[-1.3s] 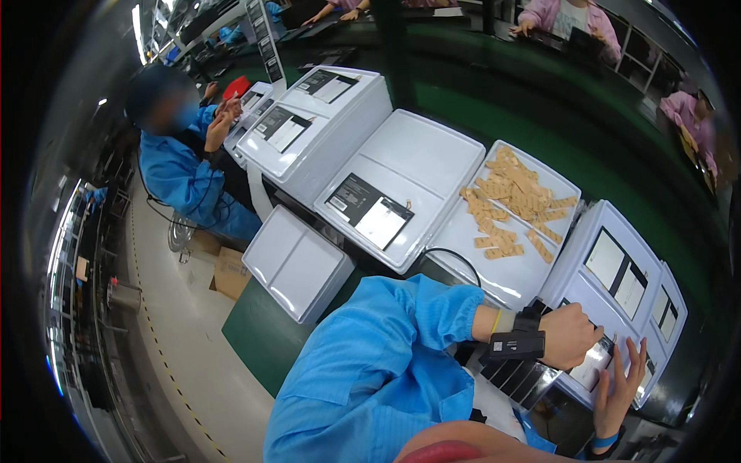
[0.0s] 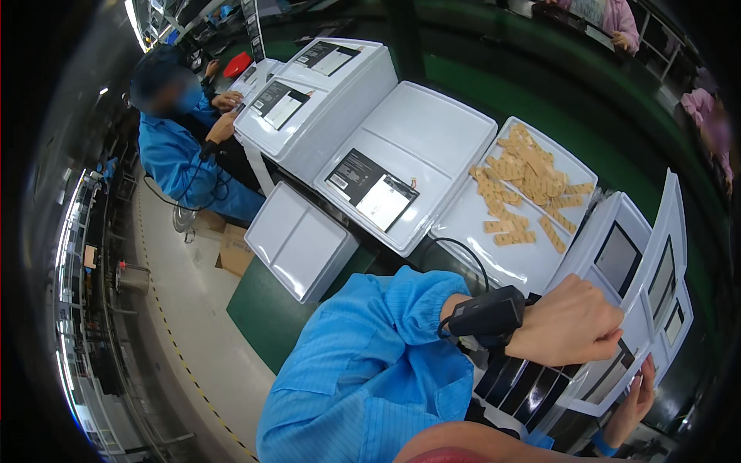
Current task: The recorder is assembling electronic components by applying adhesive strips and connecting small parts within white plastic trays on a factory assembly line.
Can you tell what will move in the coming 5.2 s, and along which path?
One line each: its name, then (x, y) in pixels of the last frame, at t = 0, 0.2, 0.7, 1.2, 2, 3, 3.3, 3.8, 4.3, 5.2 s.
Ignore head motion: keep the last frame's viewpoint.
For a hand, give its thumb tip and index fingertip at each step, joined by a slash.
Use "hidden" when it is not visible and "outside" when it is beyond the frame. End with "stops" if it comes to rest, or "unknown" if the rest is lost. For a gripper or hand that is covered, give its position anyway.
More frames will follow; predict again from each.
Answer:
white plastic tray with batteries: (640, 313) (639, 305) (624, 305) (637, 315) (647, 330) (658, 339) stops
clear sheet of black adhesive strips: (521, 387) (521, 387) (521, 387) (521, 387) (521, 387) (585, 304) (572, 283) (582, 303) stops
black adhesive strip: hidden hidden hidden hidden hidden (630, 304) (628, 276) (640, 285) (649, 275) (650, 274)
black adhesive strip: hidden hidden hidden hidden hidden (602, 266) (594, 232) hidden hidden hidden
left hand: (611, 335)/(590, 329) (611, 324)/(590, 321) (587, 308)/(574, 305) (589, 304)/(576, 301) (585, 303)/(573, 303) (587, 253)/(589, 237) (579, 219)/(566, 216) (618, 288)/(615, 270) (625, 287)/(630, 271) (623, 289)/(640, 266)
right hand: (637, 379)/(645, 360) (649, 379)/(664, 353) (646, 363)/(664, 346) (664, 377)/(675, 358) (653, 379)/(660, 374) (638, 321)/(655, 288) (620, 293)/(643, 256) (641, 298)/(664, 273) (651, 277)/(657, 262) (649, 277)/(660, 266)

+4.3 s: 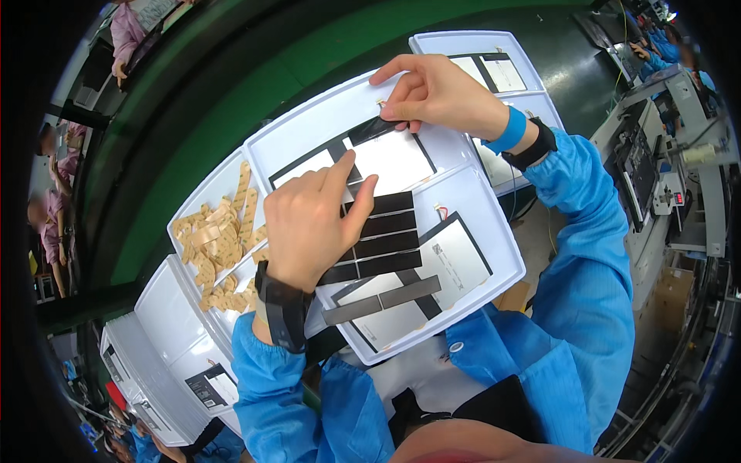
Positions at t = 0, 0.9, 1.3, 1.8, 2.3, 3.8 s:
clear sheet of black adhesive strips: (366, 249) (370, 249) (370, 247) (368, 257) (375, 310) (391, 371)
black adhesive strip: hidden hidden hidden hidden (300, 283) (427, 234)
left hand: (367, 182)/(350, 162) (371, 182)/(352, 139) (370, 178)/(349, 145) (331, 205)/(329, 156) (304, 288)/(272, 276) (397, 290)/(414, 250)
right hand: (384, 114)/(375, 89) (383, 117)/(383, 84) (392, 111)/(381, 73) (388, 203)/(374, 160) (367, 289)/(359, 244) (445, 215)/(447, 184)

